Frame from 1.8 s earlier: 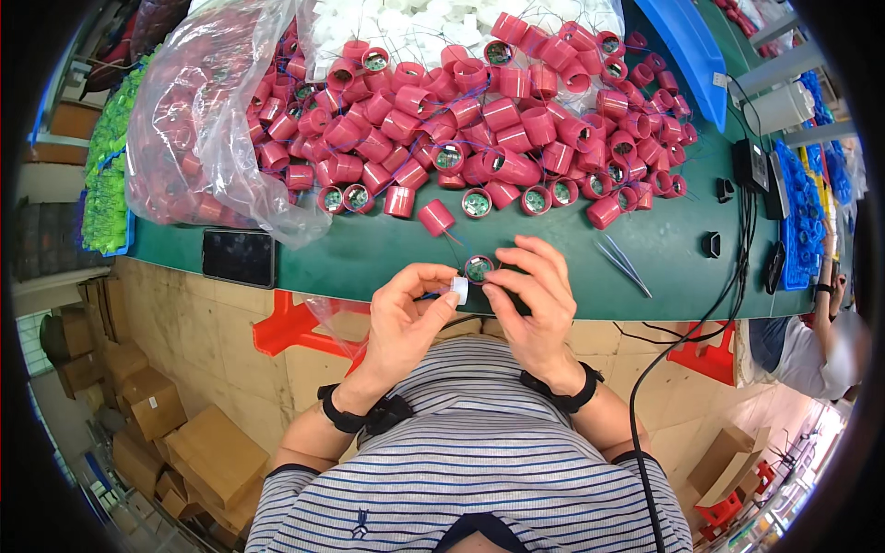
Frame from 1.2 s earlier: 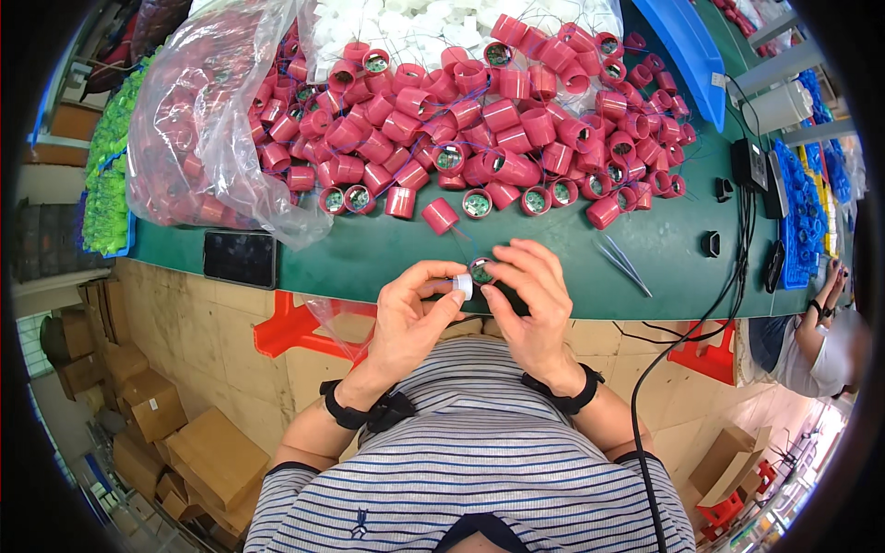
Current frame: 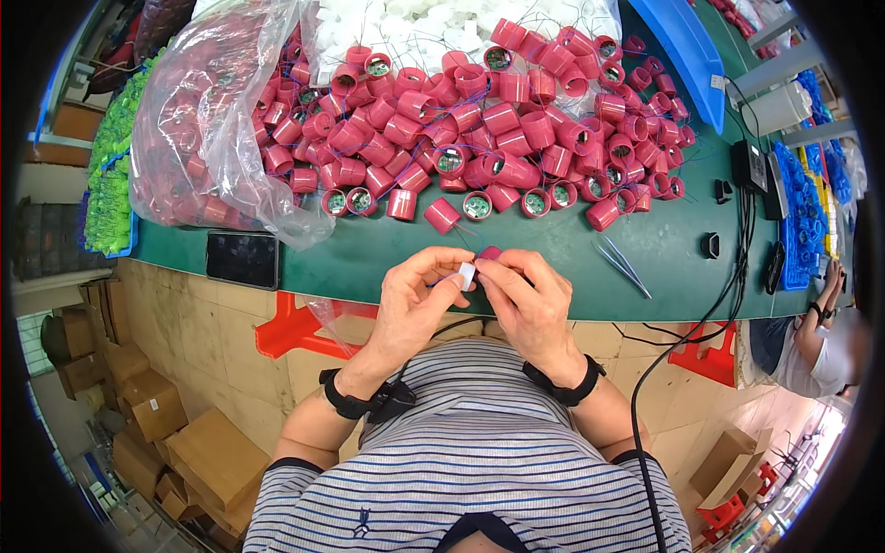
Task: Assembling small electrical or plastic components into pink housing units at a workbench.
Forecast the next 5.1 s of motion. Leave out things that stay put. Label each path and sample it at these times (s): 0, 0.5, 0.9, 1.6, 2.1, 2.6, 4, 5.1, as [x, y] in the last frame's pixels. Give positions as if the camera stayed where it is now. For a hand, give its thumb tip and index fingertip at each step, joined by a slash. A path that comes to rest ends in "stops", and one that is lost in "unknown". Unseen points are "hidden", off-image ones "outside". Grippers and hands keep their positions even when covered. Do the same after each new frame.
pink cylindrical housing with circuit board: [488, 259] [473, 287] [472, 288] hidden hidden hidden [512, 285] hidden
white plastic insert cap: [466, 275] [465, 275] [463, 277] [466, 280] [466, 280] [465, 279] [511, 287] hidden
left hand: [457, 278]/[471, 255] [448, 267]/[468, 257] [448, 270]/[467, 260] [452, 275]/[468, 261] [451, 274]/[467, 262] [451, 274]/[468, 262] [517, 294]/[516, 272] [502, 298]/[514, 280]
right hand: [486, 279]/[487, 267] [485, 279]/[490, 270] [483, 281]/[489, 271] [484, 280]/[490, 275] [485, 280]/[490, 275] [485, 278]/[489, 274] [518, 296]/[528, 256] [512, 302]/[533, 256]

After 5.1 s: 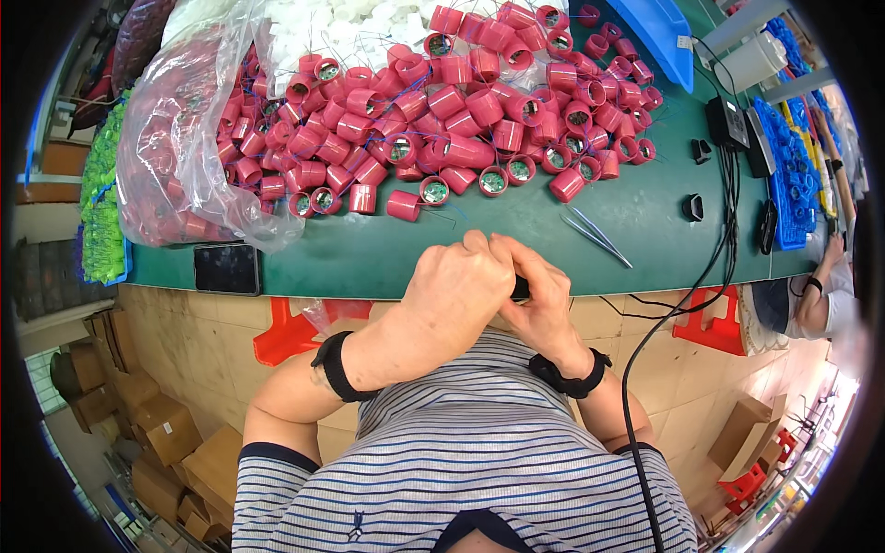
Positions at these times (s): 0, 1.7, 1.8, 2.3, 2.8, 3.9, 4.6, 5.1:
pink cylindrical housing with circuit board: hidden [499, 267] [500, 269] [496, 270] [494, 270] [470, 260] [469, 262] [469, 268]
white plastic insert cap: hidden [514, 266] [517, 266] [509, 269] [508, 270] [477, 269] [474, 265] [475, 274]
left hand: [473, 281]/[482, 261] [496, 283]/[498, 247] [498, 283]/[498, 251] [498, 282]/[499, 252] [498, 283]/[496, 254] [472, 261]/[475, 238] [469, 260]/[474, 238] [469, 270]/[480, 248]
right hand: [486, 285]/[498, 235] [505, 278]/[511, 248] [509, 281]/[516, 251] [503, 284]/[509, 250] [502, 285]/[505, 254] [473, 284]/[478, 249] [465, 280]/[480, 251] [466, 286]/[477, 261]

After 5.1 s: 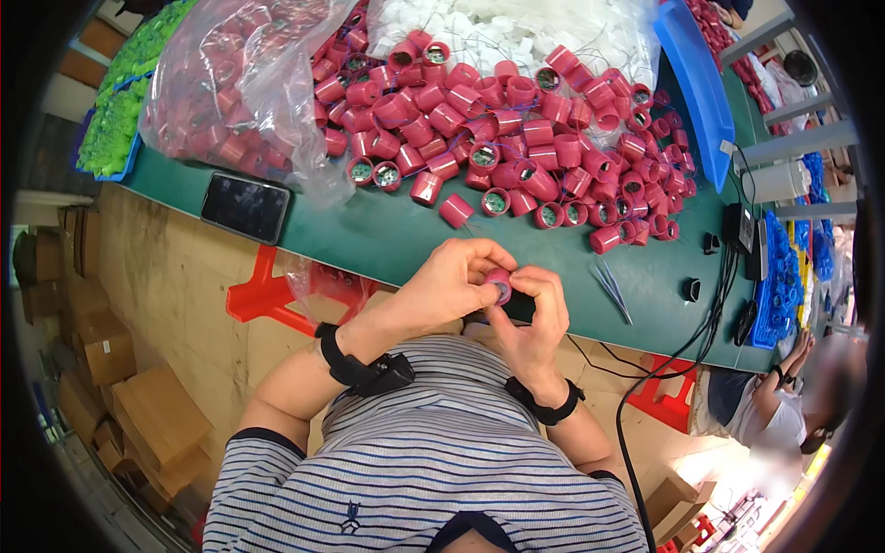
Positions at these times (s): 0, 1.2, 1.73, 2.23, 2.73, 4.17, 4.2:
blue metal tweezers: [611, 290] [611, 290] [611, 290] [605, 281] [590, 196] [527, 136] [527, 136]
left hand: [498, 287]/[511, 270] [293, 289]/[297, 276] [452, 155]/[466, 131] [486, 28]/outside [470, 55]/[490, 20] [477, 119]/[498, 115] [478, 119]/[498, 115]
right hand: [487, 300]/[512, 281] [468, 292]/[464, 278] [611, 266]/[624, 256] [600, 288]/[607, 279] [571, 213]/[585, 178] [527, 159]/[533, 137] [526, 159]/[532, 137]

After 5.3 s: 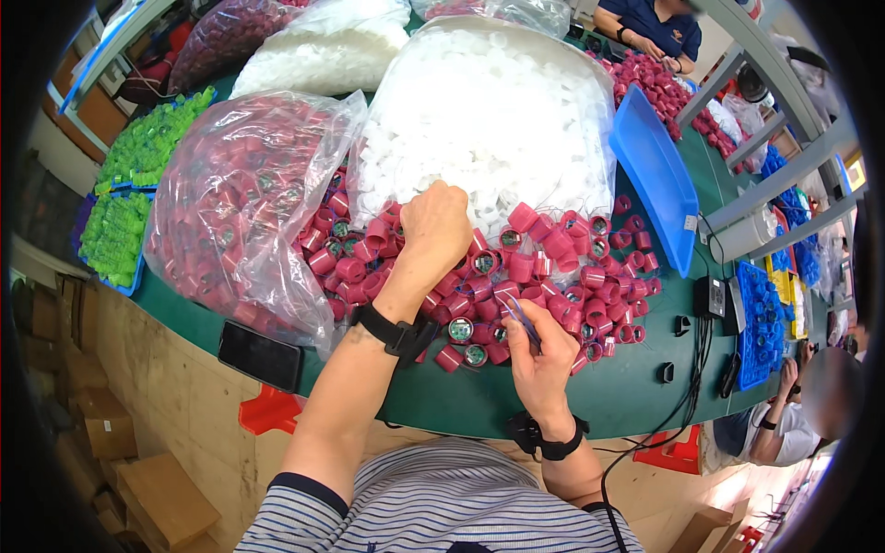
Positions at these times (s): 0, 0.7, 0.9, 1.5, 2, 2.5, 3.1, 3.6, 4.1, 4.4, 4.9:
blue metal tweezers: [523, 319] [500, 311] [498, 312] [485, 320] [487, 321] [487, 318] [491, 320] [488, 318] [521, 324] [518, 323] [529, 320]
bunch of white plastic caps: hidden [440, 307] [441, 307] [446, 313] [457, 318] [460, 318] [465, 319] [465, 319] [420, 240] [435, 249] [458, 263]
left hand: [462, 212]/[454, 204] [446, 283]/[472, 265] [445, 276]/[464, 262] [442, 278]/[471, 292] [451, 295]/[477, 290] [455, 296]/[480, 289] [459, 294]/[484, 288] [461, 300]/[483, 289] [430, 201]/[442, 217] [451, 208]/[444, 198] [458, 241]/[479, 231]
right hand: [509, 321]/[516, 302] [500, 318]/[507, 302] [497, 324]/[504, 307] [491, 331]/[495, 319] [491, 330]/[496, 318] [491, 328]/[497, 314] [494, 328]/[498, 315] [493, 327]/[494, 310] [509, 326]/[515, 308] [507, 327]/[514, 308] [516, 323]/[523, 304]

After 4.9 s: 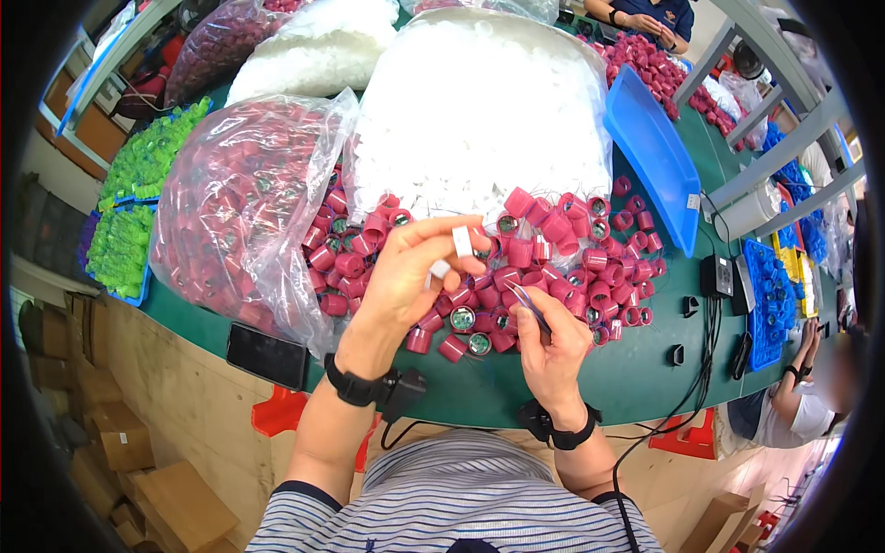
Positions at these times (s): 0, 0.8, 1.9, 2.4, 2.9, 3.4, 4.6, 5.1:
blue metal tweezers: [528, 306] [499, 303] [527, 306] [523, 309] [511, 303] [491, 306] [533, 309] [494, 287]
bunch of white plastic caps: [454, 252] [459, 298] [413, 244] [436, 262] [459, 280] [461, 287] [428, 238] [450, 287]
left hand: [452, 230]/[474, 219] [456, 287]/[477, 263] [417, 211]/[432, 203] [441, 193]/[423, 182] [470, 287]/[480, 256] [473, 300]/[484, 267] [458, 201]/[455, 204] [438, 261]/[452, 265]
right hand: [516, 309]/[522, 289] [504, 313]/[508, 297] [514, 310]/[520, 292] [512, 312]/[518, 294] [513, 313]/[518, 297] [499, 317]/[502, 302] [519, 312]/[526, 294] [500, 297]/[503, 281]

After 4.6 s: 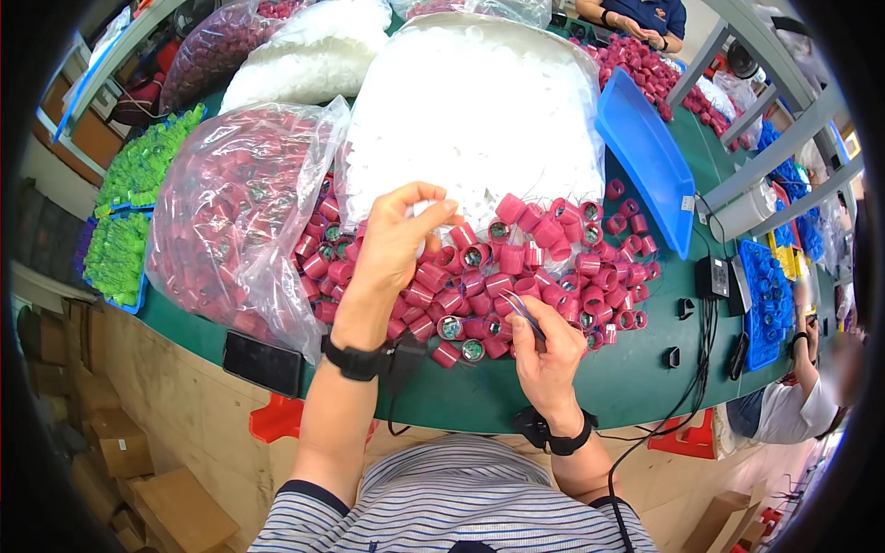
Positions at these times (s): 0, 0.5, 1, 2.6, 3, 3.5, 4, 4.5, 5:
blue metal tweezers: [526, 315] [486, 294] [482, 295] [495, 266] [492, 258] [482, 240] [442, 406] [509, 337] [509, 343]
bunch of white plastic caps: [420, 246] [442, 295] [448, 300] [442, 255] [450, 256] [451, 248] [415, 210] [359, 211] hidden
pink cylindrical housing with blue wire: hidden hidden hidden [418, 415] [423, 415] [429, 416] [435, 406] hidden hidden
left hand: [449, 209]/[447, 212] [429, 269]/[444, 273] [442, 284]/[464, 266] [449, 234]/[454, 226] [455, 235]/[466, 226] [443, 205]/[456, 212] [392, 177]/[411, 172] [336, 177]/[353, 161] [425, 196]/[408, 188]
right hand: [512, 318]/[518, 301] [492, 304]/[495, 289] [489, 305]/[491, 290] [491, 272]/[497, 255] [493, 269]/[497, 252] [487, 253]/[487, 237] [433, 412]/[446, 372] [497, 342]/[506, 313] [499, 338]/[502, 324]

